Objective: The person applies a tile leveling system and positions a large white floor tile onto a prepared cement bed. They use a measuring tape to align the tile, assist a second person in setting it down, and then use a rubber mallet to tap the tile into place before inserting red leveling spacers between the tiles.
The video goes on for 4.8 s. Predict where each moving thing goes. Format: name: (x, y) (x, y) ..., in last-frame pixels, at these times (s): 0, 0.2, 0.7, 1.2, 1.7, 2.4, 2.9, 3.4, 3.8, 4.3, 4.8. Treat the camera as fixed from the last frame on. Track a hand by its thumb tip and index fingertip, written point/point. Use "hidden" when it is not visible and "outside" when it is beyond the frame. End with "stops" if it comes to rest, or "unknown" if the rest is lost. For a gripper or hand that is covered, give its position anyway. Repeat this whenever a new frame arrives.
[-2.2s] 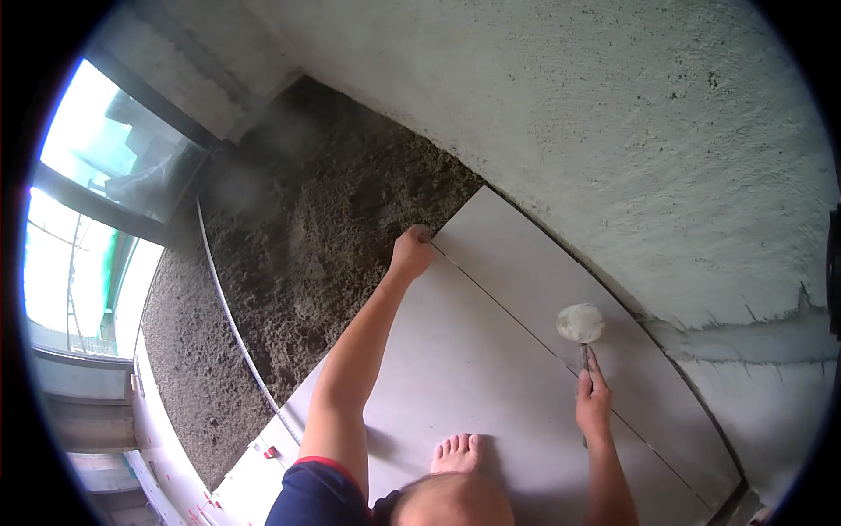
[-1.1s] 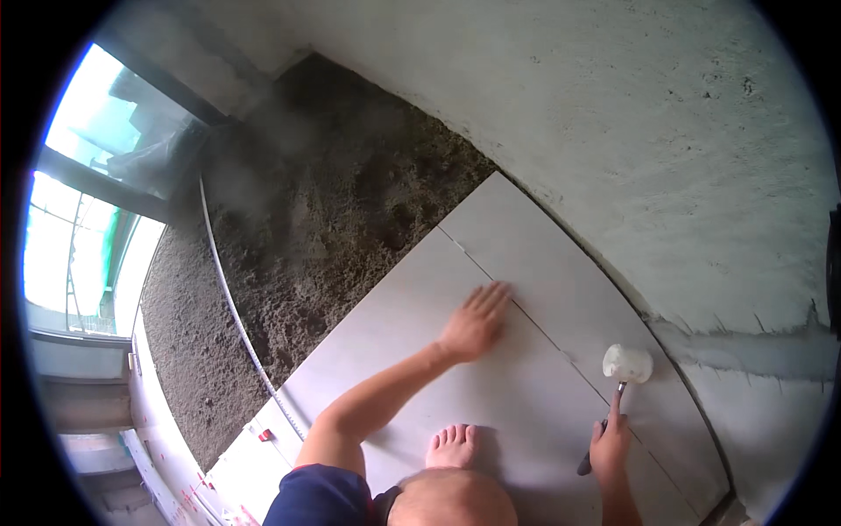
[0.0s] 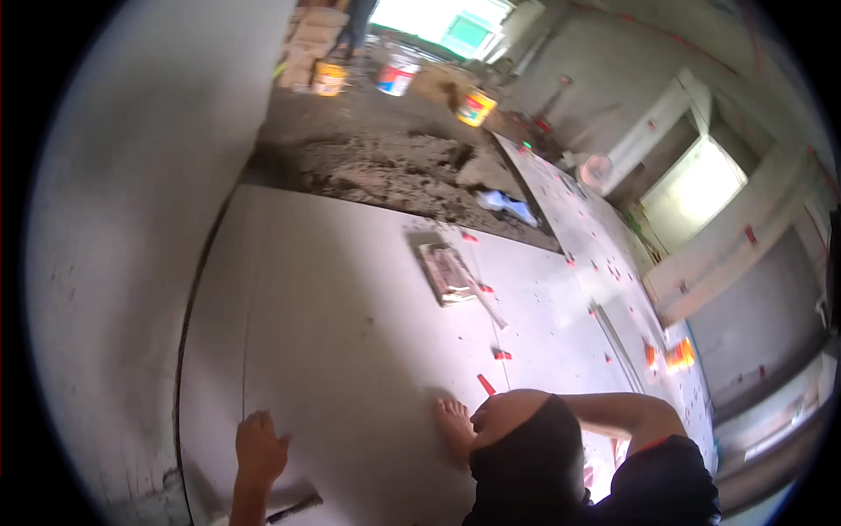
clear plastic bag of red wedges: (587, 471) (587, 471) (587, 471) (587, 471) (528, 417) (404, 325) stops
red leveling wedge: (486, 384) (486, 384) (486, 384) (486, 384) (455, 380) (264, 249) (243, 225) (265, 201) (274, 203) stops
left hand: (288, 442)/(266, 415) (313, 464)/(300, 438) (285, 445)/(271, 426) (456, 382)/(469, 373) (451, 387)/(451, 379) (248, 246)/(244, 245) (229, 227)/(227, 234) (249, 208)/(246, 207) (259, 206)/(249, 207) (270, 210)/(257, 222) (275, 216)/(262, 223)
right hand: (482, 442)/(481, 433) (496, 434)/(492, 426) (598, 469)/(603, 467) (587, 485)/(593, 500) (556, 417)/(548, 419) (452, 286)/(448, 275) (357, 269)/(357, 250) (345, 244)/(353, 226) (344, 244)/(351, 227) (341, 249)/(350, 231) (346, 243)/(354, 225)

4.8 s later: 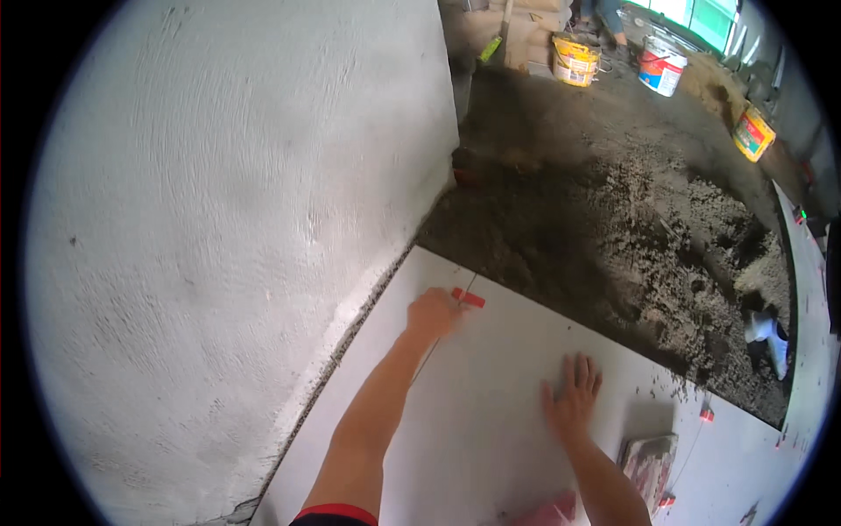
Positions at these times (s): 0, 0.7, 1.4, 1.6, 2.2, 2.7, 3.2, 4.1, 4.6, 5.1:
clear plastic bag of red wedges: (549, 512) (549, 512) (550, 514) (552, 517) outside outside outside outside stops
red leveling wedge: hidden hidden hidden hidden hidden hidden hidden outside outside (362, 407)
left hand: (464, 306)/(445, 306) (458, 483)/(445, 452) outside/(520, 519) outside/(520, 519) outside outside outside outside outside (356, 395)/(354, 390)
right hand: (547, 385)/(571, 357) (596, 492)/(604, 479) outside/(544, 524) outside outside outside outside outside outside (557, 509)/(569, 494)

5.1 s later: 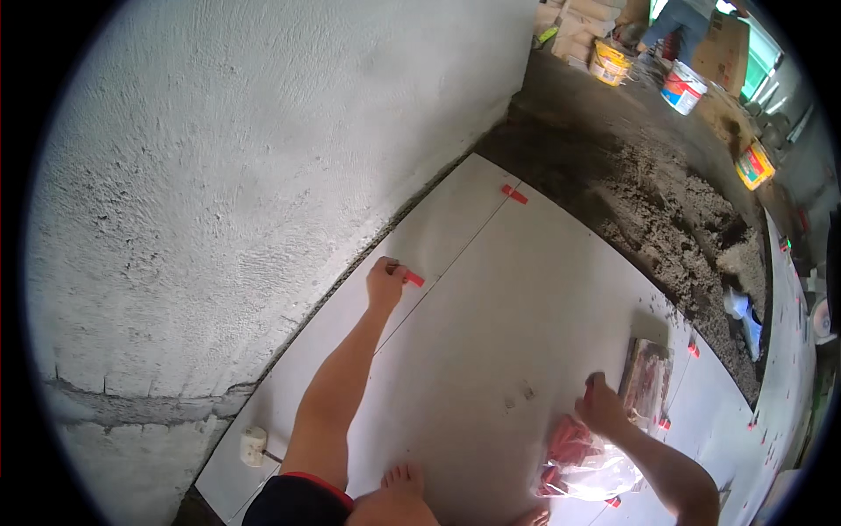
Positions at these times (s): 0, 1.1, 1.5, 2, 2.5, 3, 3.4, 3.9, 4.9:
clear plastic bag of red wedges: (585, 464) (585, 464) (585, 464) (585, 464) (585, 464) (585, 464) (585, 464) (585, 464) (574, 451)
red leveling wedge: (411, 277) (434, 301) (436, 295) stops
red leveling wedge: hidden hidden hidden hidden (390, 450) (330, 401) (329, 399) (334, 411) (333, 411)
left hand: (407, 267)/(403, 264) (425, 305)/(411, 300) (428, 295)/(420, 300) (442, 329)/(431, 316) (371, 444)/(388, 430) (315, 405)/(330, 390) (341, 416)/(327, 398) (339, 415)/(326, 417) (282, 397)/(273, 393)
right hand: (584, 399)/(594, 384) (550, 343)/(556, 339) (542, 342)/(547, 335) (538, 327)/(547, 315) (408, 456)/(407, 415) (458, 424)/(463, 407) (461, 417)/(468, 412) (440, 422)/(445, 415) (597, 465)/(597, 458)

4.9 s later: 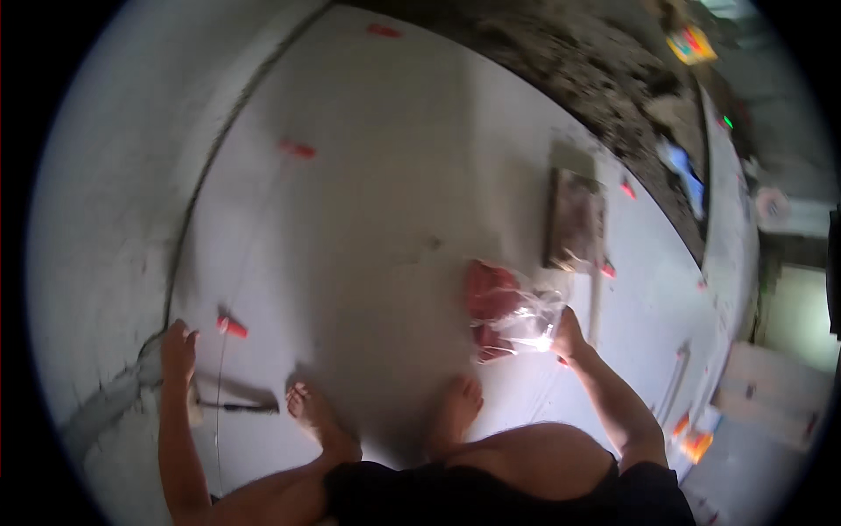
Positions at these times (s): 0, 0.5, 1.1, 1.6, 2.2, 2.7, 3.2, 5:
clear plastic bag of red wedges: (513, 310) (497, 293) (495, 319) stops
red leveling wedge: hidden hidden hidden hidden (228, 393) (232, 440) (216, 425) (223, 433)
left hand: (197, 333)/(188, 333) (245, 404)/(239, 412) (262, 370)/(232, 367) (267, 429)/(272, 400) (247, 446)/(248, 439) (259, 438)/(253, 429) (222, 437)/(223, 442) (237, 463)/(226, 464)
right hand: (542, 325)/(540, 317) (506, 315)/(516, 283) (506, 291)/(516, 263) (377, 337)/(374, 297) (242, 394)/(243, 369) (230, 429)/(236, 418) (205, 408)/(213, 397) (208, 465)/(210, 463)

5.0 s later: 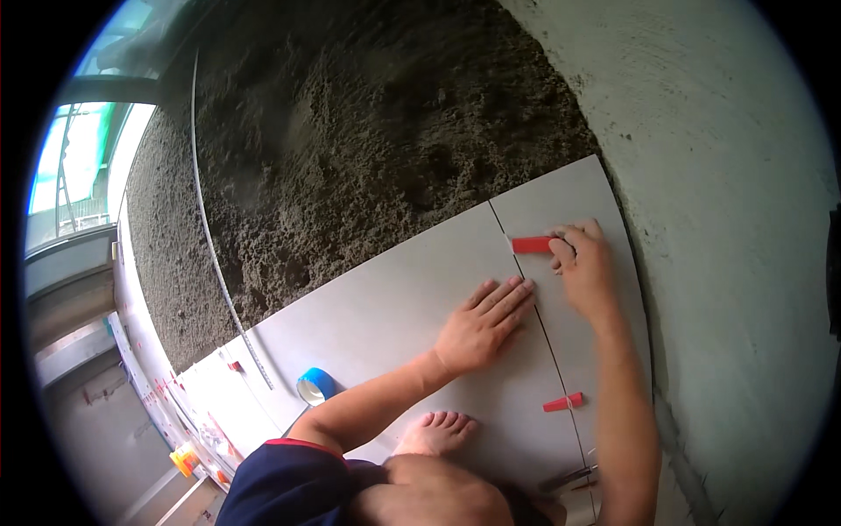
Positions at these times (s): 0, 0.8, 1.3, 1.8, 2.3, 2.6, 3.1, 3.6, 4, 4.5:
red leveling wedge: (532, 245) (515, 233) (499, 246) (518, 243) stops
left hand: (517, 329)/(530, 294) (514, 330)/(528, 299) (528, 339)/(541, 307) (483, 252)/(484, 229) (523, 226)/(501, 186) (524, 232)/(502, 194) outside outside outside outside
right hand: (554, 239)/(550, 235) (496, 252)/(548, 236) (507, 243)/(535, 248) (560, 275)/(563, 284) (568, 421)/(559, 423) (557, 484)/(553, 486) outside outside outside outside

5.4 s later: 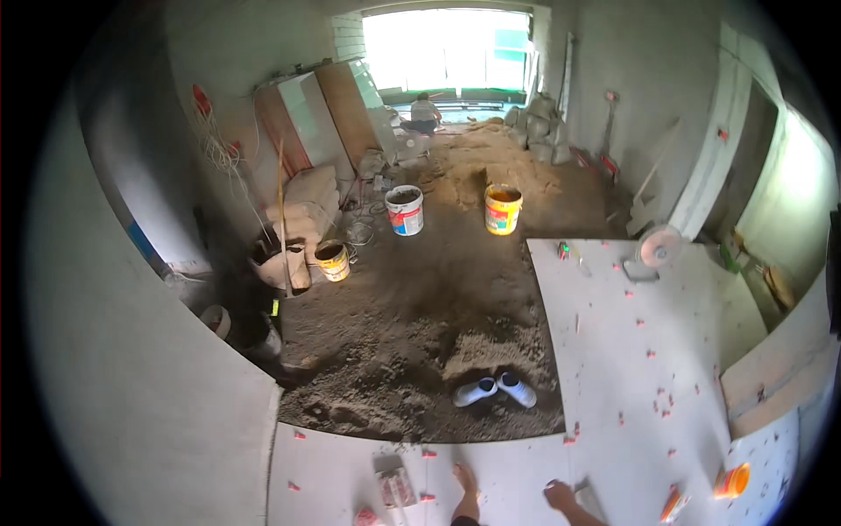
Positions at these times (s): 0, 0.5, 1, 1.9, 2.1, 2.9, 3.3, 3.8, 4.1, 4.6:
pair of light blue slip-on shoes: (495, 389) (495, 389) (495, 389) (488, 382) (512, 357) (531, 342) (506, 361) (456, 406) (447, 409) (447, 409)
left hand: outside (485, 515)/(467, 509) (487, 494)/(464, 491) (500, 496)/(475, 491) (501, 499)/(477, 494) (504, 502)/(481, 493) (502, 499)/(479, 488) (500, 494)/(476, 489) (497, 499)/(473, 497) (488, 478)/(473, 479)
right hand: (550, 494)/(551, 493) (537, 440)/(543, 435) (522, 387)/(517, 376) (504, 369)/(498, 374) (532, 347)/(520, 348) (544, 340)/(533, 339) (527, 356)/(517, 357) (470, 402)/(462, 406) (488, 422)/(493, 427) (561, 413)/(563, 417)

